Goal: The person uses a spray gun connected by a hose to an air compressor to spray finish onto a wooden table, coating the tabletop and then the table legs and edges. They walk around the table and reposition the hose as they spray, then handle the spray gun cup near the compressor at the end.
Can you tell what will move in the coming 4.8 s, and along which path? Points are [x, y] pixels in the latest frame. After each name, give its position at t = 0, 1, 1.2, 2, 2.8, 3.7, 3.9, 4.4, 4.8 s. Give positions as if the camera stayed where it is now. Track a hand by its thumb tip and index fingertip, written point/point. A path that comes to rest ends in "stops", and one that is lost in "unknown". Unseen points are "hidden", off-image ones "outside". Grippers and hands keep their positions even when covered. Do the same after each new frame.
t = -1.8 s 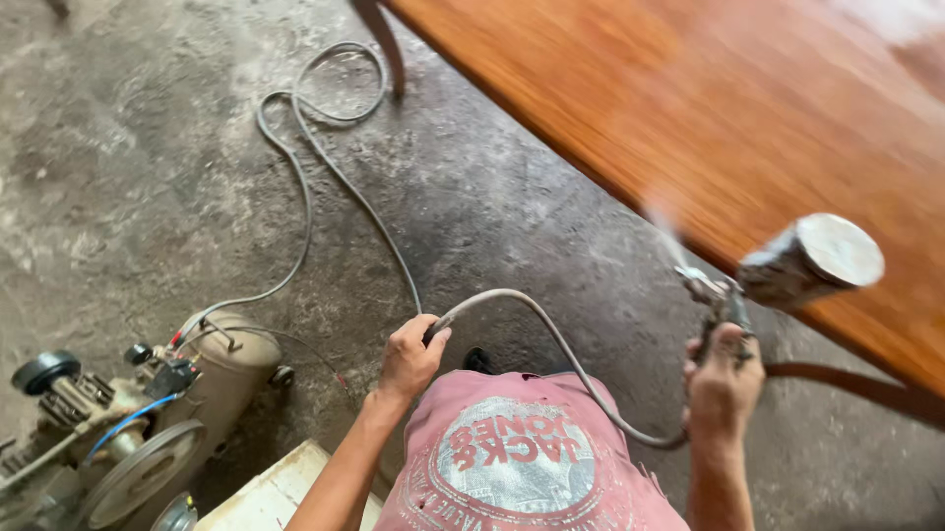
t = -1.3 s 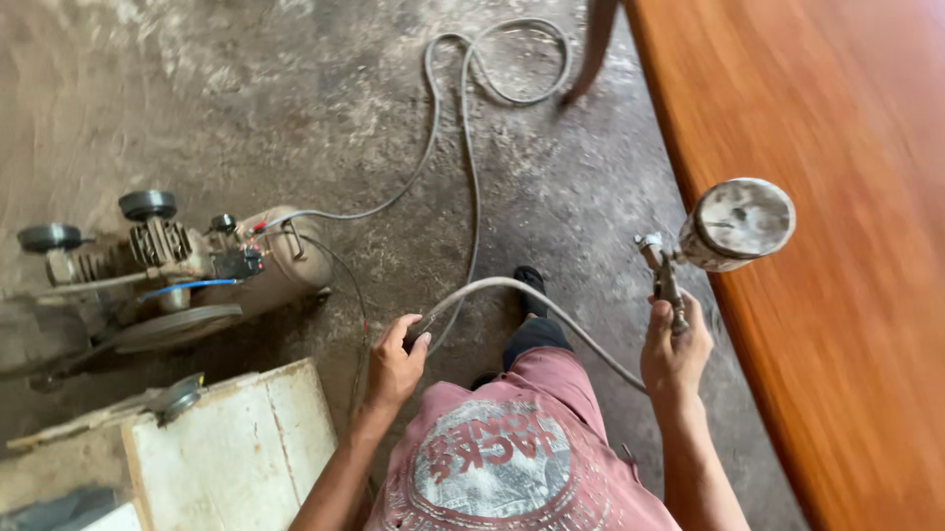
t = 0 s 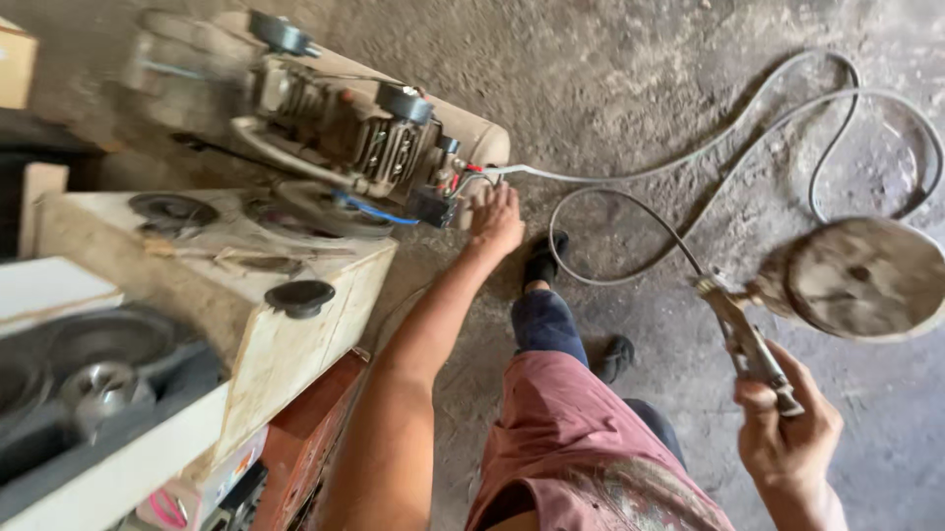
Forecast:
metal spray gun with cup: [805, 302] [894, 271] outside outside outside outside outside outside outside
gray air hose: [694, 221] [694, 221] [694, 221] [785, 204] [828, 263] [800, 276] [819, 271] [832, 283] [833, 333]
left hand: [527, 206]/[518, 173] [762, 316]/[781, 275] [900, 342]/[908, 327] outside outside outside outside outside outside
right hand: [752, 385]/[764, 344] [790, 357]/[831, 334] [830, 402]/[903, 379] outside outside outside outside outside outside

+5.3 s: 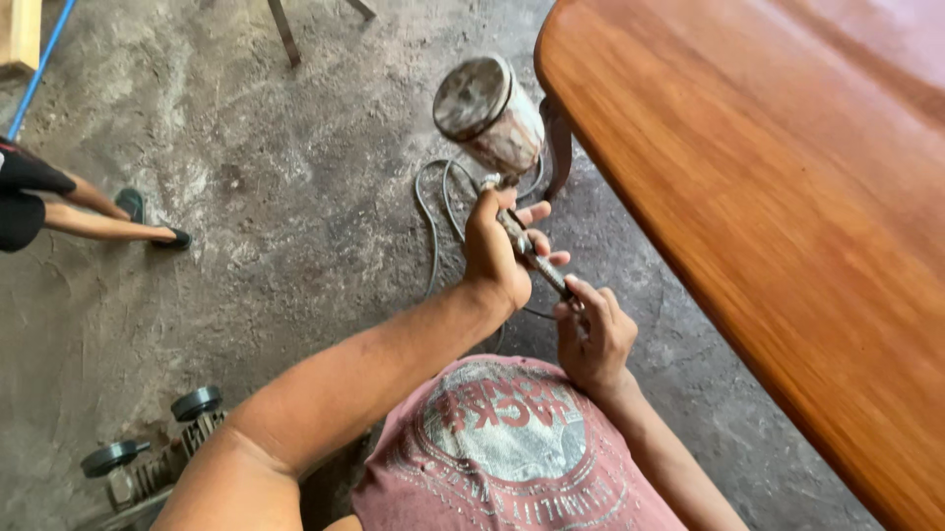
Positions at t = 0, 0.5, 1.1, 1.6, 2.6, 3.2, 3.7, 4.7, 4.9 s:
metal spray gun with cup: [496, 153] [448, 169] [359, 252] [287, 293] [368, 505] outside outside outside outside
gray air hose: [434, 236] [430, 234] [446, 235] [440, 238] [437, 238] outside stops
left hand: [506, 193]/[521, 195] [461, 199]/[473, 200] [343, 268]/[353, 267] [267, 303]/[279, 295] [363, 480]/[372, 466] outside outside outside outside
right hand: [564, 299]/[574, 277] [534, 295]/[547, 269] [505, 270]/[516, 260] [462, 216]/[480, 225] [374, 307]/[377, 314] outside outside outside outside

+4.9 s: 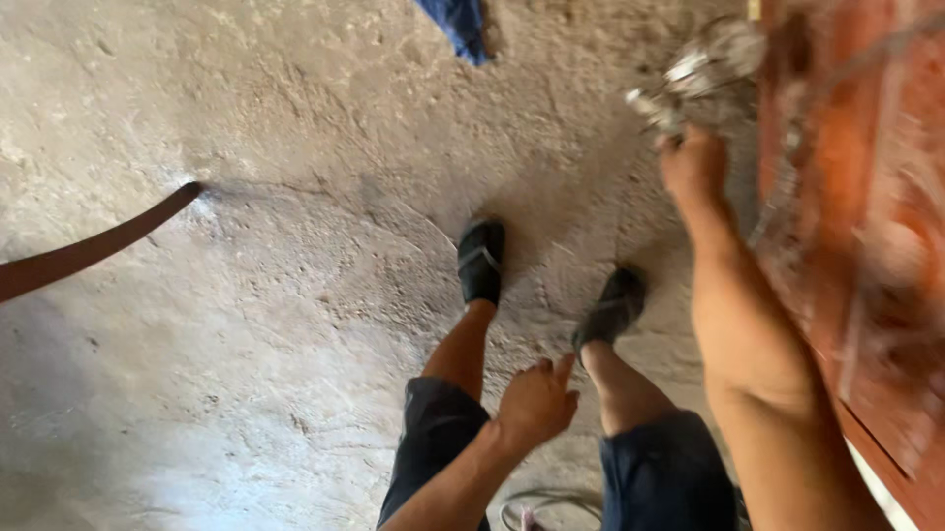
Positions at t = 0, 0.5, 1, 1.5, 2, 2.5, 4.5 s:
metal spray gun with cup: [687, 81] [721, 37] [734, 37] stops
gray air hose: [549, 499] [549, 499] [549, 499] [549, 499] [549, 499] [549, 499] [542, 521]
left hand: [590, 381]/[581, 337] [570, 347]/[563, 324] [546, 403]/[554, 380] [628, 462]/[651, 423] outside outside outside
right hand: [635, 94]/[661, 106] [675, 70]/[721, 31] [623, 389]/[650, 412] outside outside outside outside

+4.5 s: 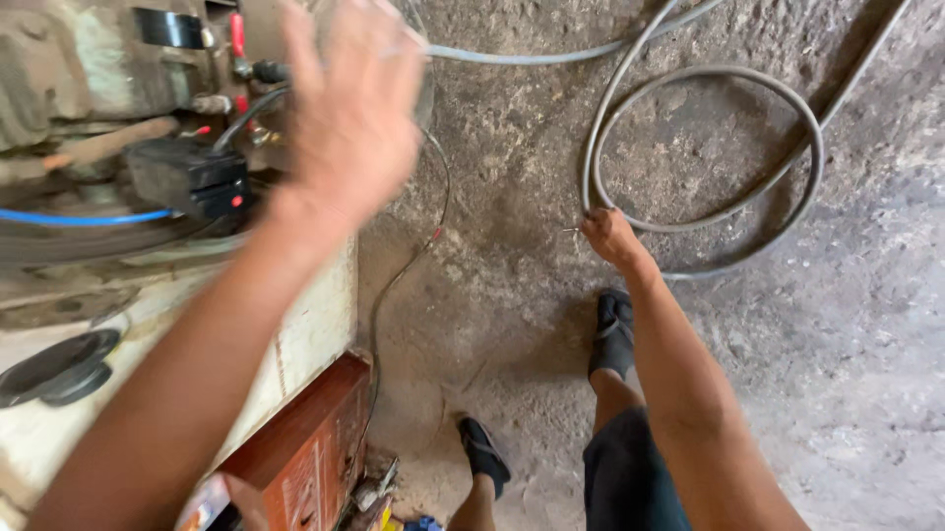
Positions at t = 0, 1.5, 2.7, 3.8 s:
right hand: [542, 202]/[549, 200] outside unknown

